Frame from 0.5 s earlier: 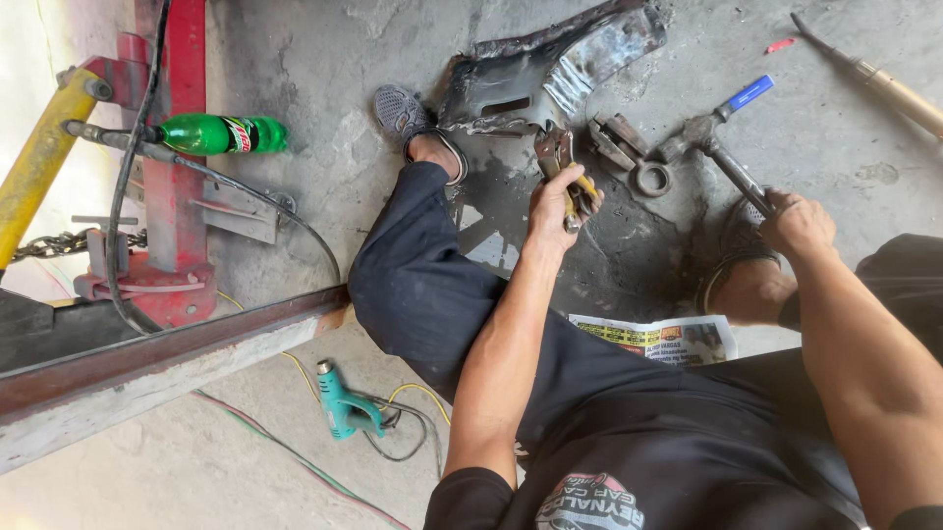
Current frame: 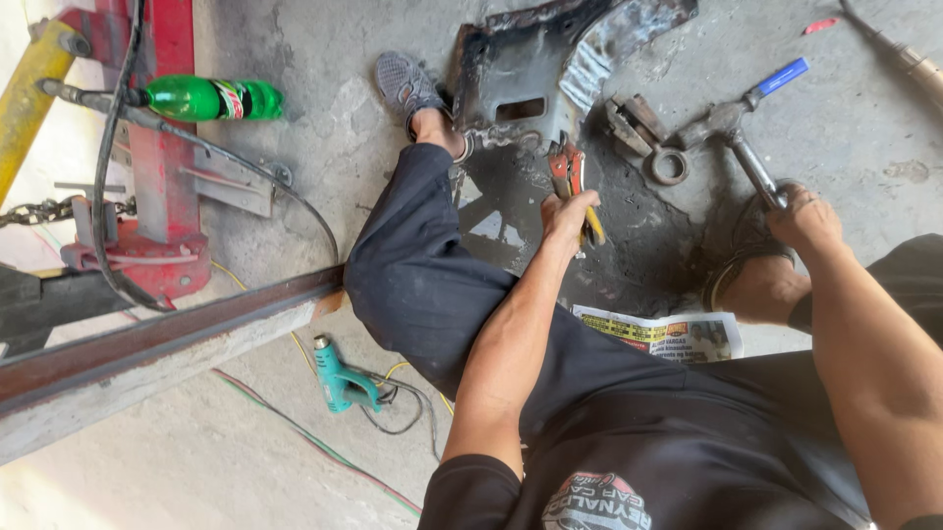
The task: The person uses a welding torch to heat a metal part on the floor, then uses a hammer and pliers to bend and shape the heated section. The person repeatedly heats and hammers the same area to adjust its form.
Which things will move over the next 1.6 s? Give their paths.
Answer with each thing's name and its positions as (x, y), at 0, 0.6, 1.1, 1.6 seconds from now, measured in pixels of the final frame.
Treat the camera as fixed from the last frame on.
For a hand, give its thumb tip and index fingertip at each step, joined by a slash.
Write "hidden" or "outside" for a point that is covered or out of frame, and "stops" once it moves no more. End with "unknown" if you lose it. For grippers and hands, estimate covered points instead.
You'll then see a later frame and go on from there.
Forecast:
locking pliers with yellow handle: (575, 188) (588, 186) (602, 187) (603, 191)
left hand: (597, 194)/(586, 195) (614, 192)/(603, 193) (631, 183)/(618, 184) (630, 187)/(616, 189)
right hand: (760, 202)/(770, 176) (746, 207)/(770, 185) (748, 209)/(770, 195) (744, 210)/(768, 196)

